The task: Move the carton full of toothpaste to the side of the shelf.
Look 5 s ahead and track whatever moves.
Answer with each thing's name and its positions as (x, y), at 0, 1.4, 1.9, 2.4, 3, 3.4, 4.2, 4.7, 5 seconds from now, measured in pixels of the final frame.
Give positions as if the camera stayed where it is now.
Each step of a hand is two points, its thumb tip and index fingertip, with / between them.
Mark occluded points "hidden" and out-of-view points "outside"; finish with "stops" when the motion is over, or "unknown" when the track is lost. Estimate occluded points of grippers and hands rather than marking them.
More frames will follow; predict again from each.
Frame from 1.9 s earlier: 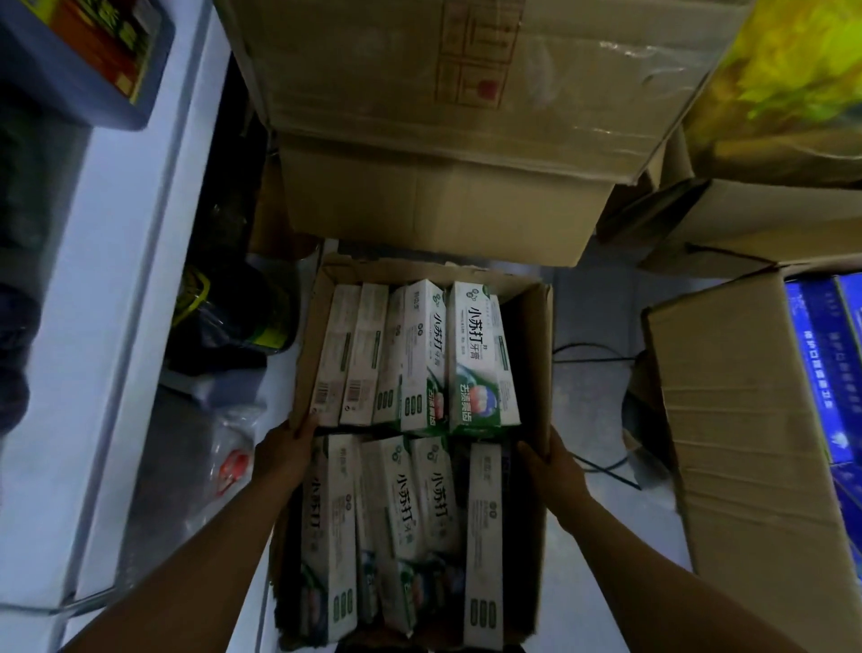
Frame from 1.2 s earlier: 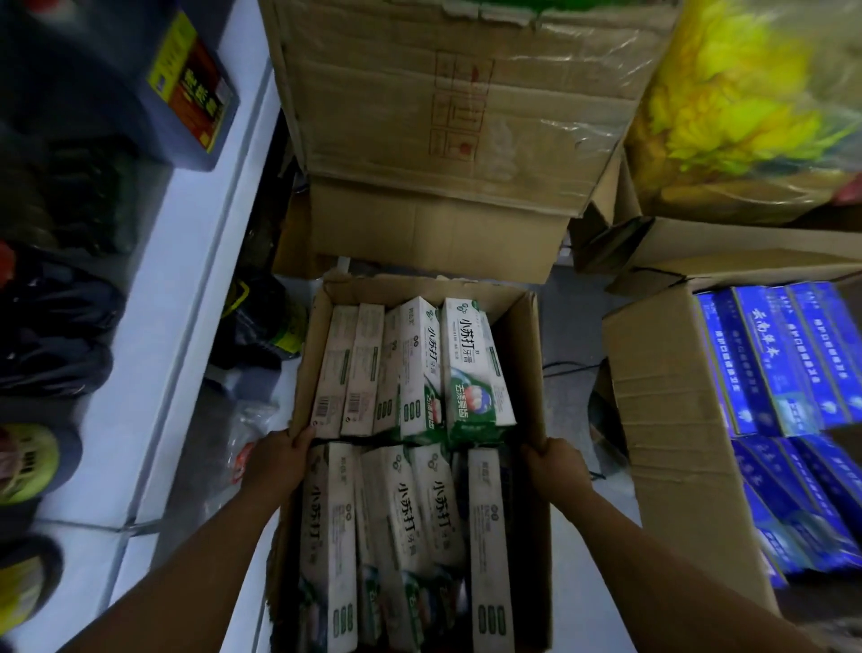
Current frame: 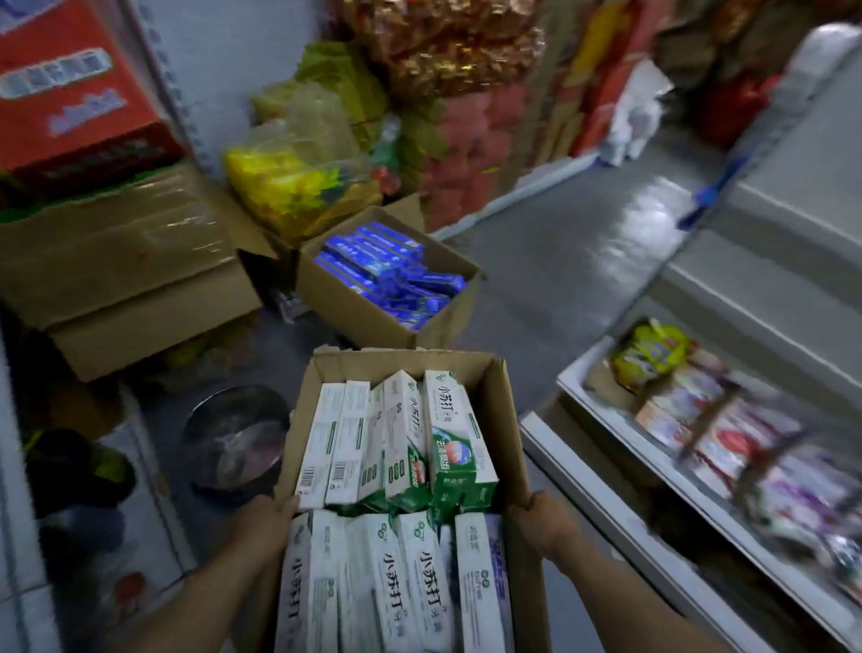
left hand: (294, 499)/(288, 528) outside unknown

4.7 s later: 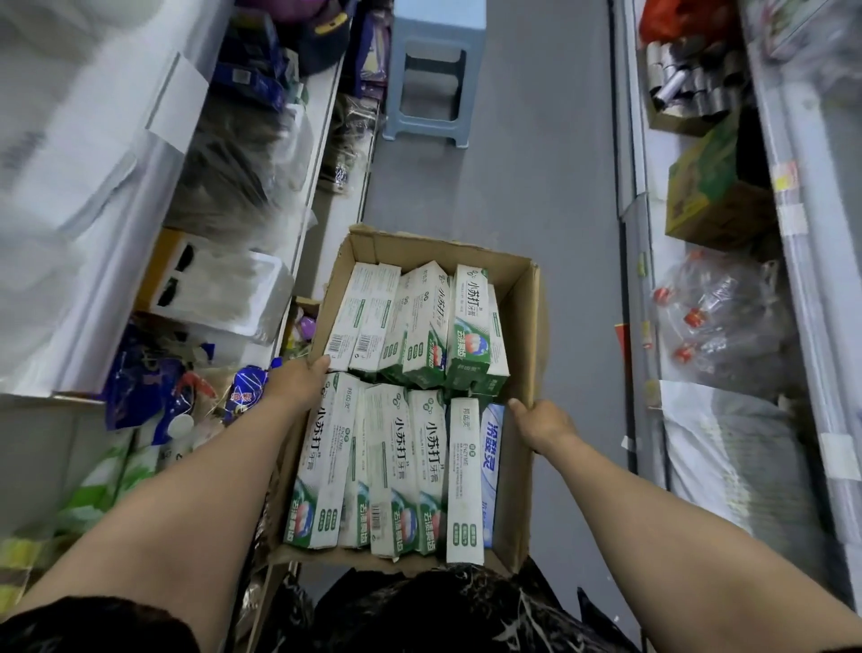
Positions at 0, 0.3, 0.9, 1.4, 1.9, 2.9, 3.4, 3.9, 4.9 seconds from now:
carton of white and green toothpaste: (411, 397) (413, 398) (429, 465) stops
left hand: (325, 356)/(314, 370) (308, 354)/(304, 375) outside unknown
right hand: (512, 397)/(523, 421) (511, 389)/(524, 398) (394, 544)/(359, 441) unknown

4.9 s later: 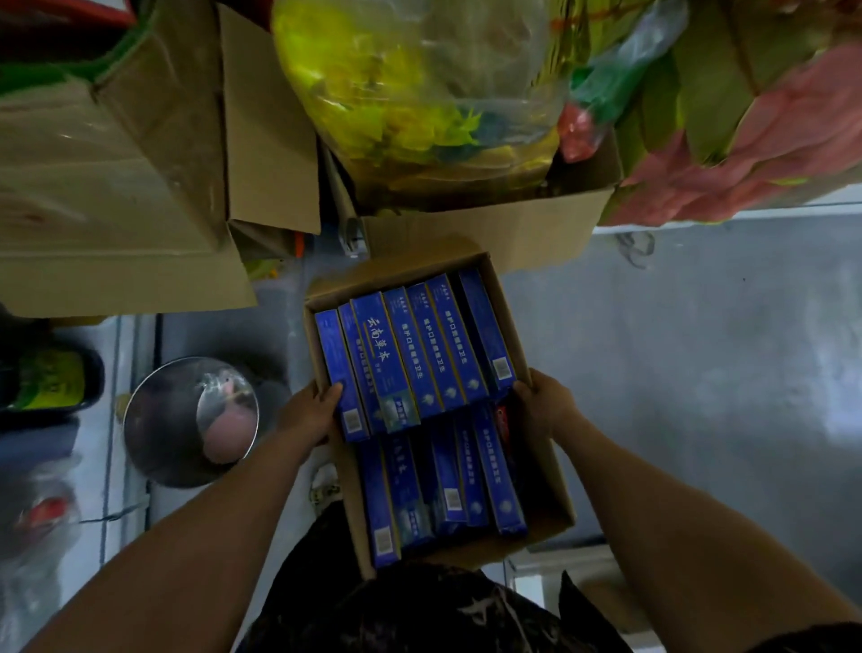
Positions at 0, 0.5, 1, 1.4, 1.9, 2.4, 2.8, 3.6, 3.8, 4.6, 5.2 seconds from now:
carton of blue toothpaste: (434, 411) (432, 413) (415, 500) outside outside outside outside hidden hidden hidden hidden
left hand: (343, 380)/(332, 385) (330, 385)/(324, 400) (339, 405)/(326, 415) (411, 601)/(399, 583) outside outside outside unknown
right hand: (513, 385)/(513, 378) (517, 382)/(520, 390) (524, 546)/(532, 557) outside outside outside outside unknown

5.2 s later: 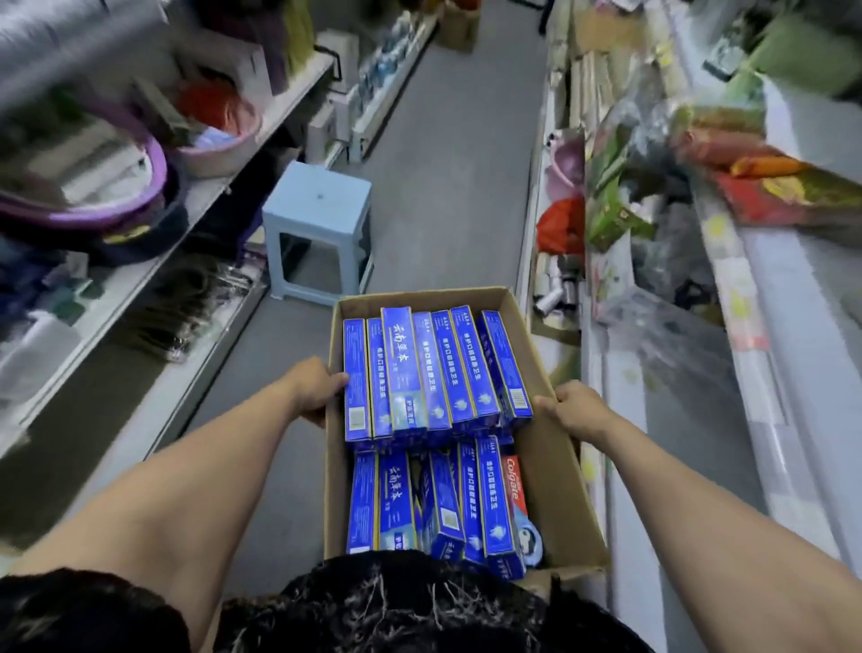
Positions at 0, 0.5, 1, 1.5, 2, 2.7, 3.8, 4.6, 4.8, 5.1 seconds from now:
carton of blue toothpaste: (447, 438) (389, 217) (340, 143) (343, 137) (333, 147) (330, 155) (334, 151) (336, 154) stops
left hand: (346, 377)/(335, 395) (307, 199)/(307, 205) (262, 125)/(265, 138) (295, 158)/(304, 170) (306, 179)/(318, 196) (310, 189)/(320, 198) (256, 132)/(232, 140) (268, 142)/(238, 147) (268, 138)/(238, 146) (271, 135)/(242, 146)
right hand: (534, 401)/(549, 420) (444, 187)/(461, 191) (382, 119)/(395, 129) (352, 102)/(364, 107) (334, 113)/(341, 121) (337, 119)/(338, 127) (393, 148)/(399, 156) (400, 158)/(404, 165) (403, 164)/(405, 164) (406, 166)/(409, 170)

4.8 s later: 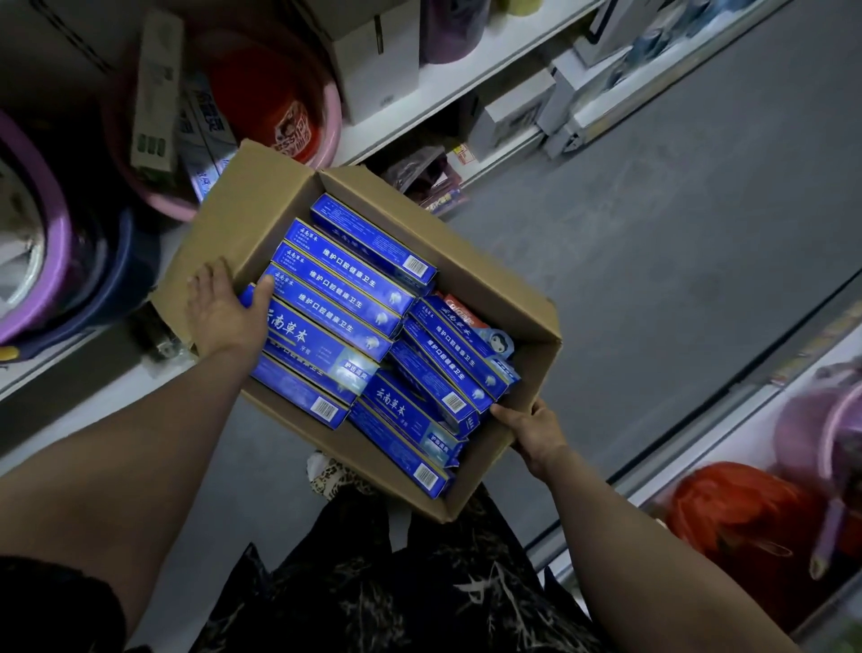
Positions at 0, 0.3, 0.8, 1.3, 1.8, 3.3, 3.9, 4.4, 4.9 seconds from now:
carton of blue toothpaste: (381, 341) (385, 342) (412, 369) (421, 368) (407, 365) (391, 314) (402, 289) (383, 278) (383, 278)
left hand: (263, 277)/(214, 262) (263, 283)/(217, 268) (273, 313)/(237, 296) (272, 298)/(264, 307) (222, 331)/(228, 361) (206, 360)/(230, 390) (198, 339)/(202, 360) outside outside
right hand: (491, 407)/(502, 395) (497, 408)/(505, 399) (520, 427)/(523, 419) (513, 419)/(519, 411) (522, 373)/(522, 362) (448, 193)/(458, 209) (444, 205)/(467, 195) (165, 272)/(205, 225) outside

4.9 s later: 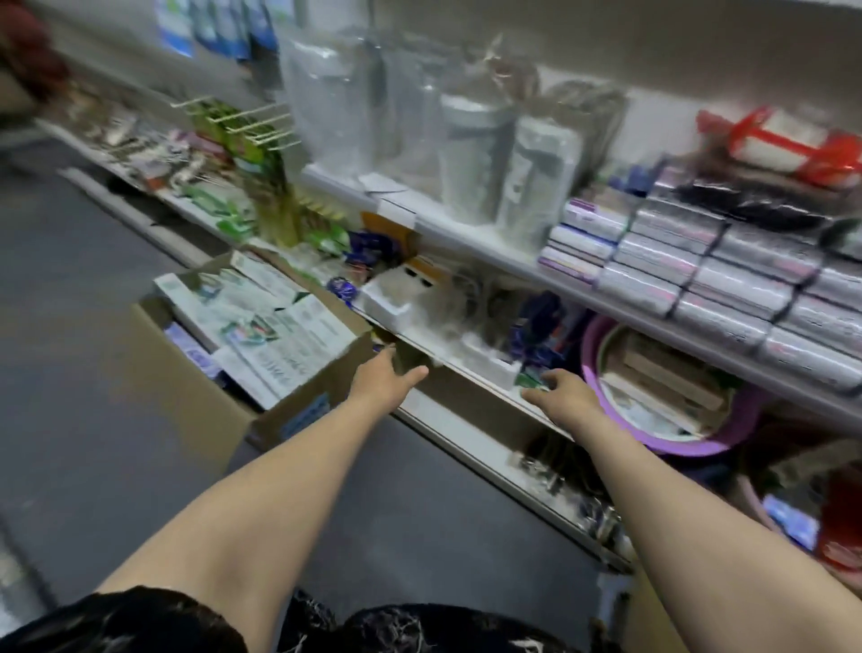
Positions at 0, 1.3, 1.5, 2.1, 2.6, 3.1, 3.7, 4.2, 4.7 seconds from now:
carton of white and green toothpaste: (253, 343) (229, 313) (226, 317) (247, 322) (253, 322) (244, 321) (225, 318) (235, 324) (242, 320)
left hand: (427, 365)/(393, 348) (181, 318)/(162, 335) (174, 327)/(149, 342) (199, 349)/(164, 367) (192, 354)/(185, 362) (173, 304)/(175, 309) (158, 372)/(111, 402) (180, 397)/(184, 418) (134, 381)/(145, 397)
right hand: (517, 392)/(538, 381) (280, 268)/(297, 276) (281, 263)/(299, 274) (292, 276)/(309, 285) (302, 281)/(310, 296) (310, 315)/(312, 332) (250, 246)/(264, 246) (256, 250)/(270, 258) (296, 254)/(318, 263)

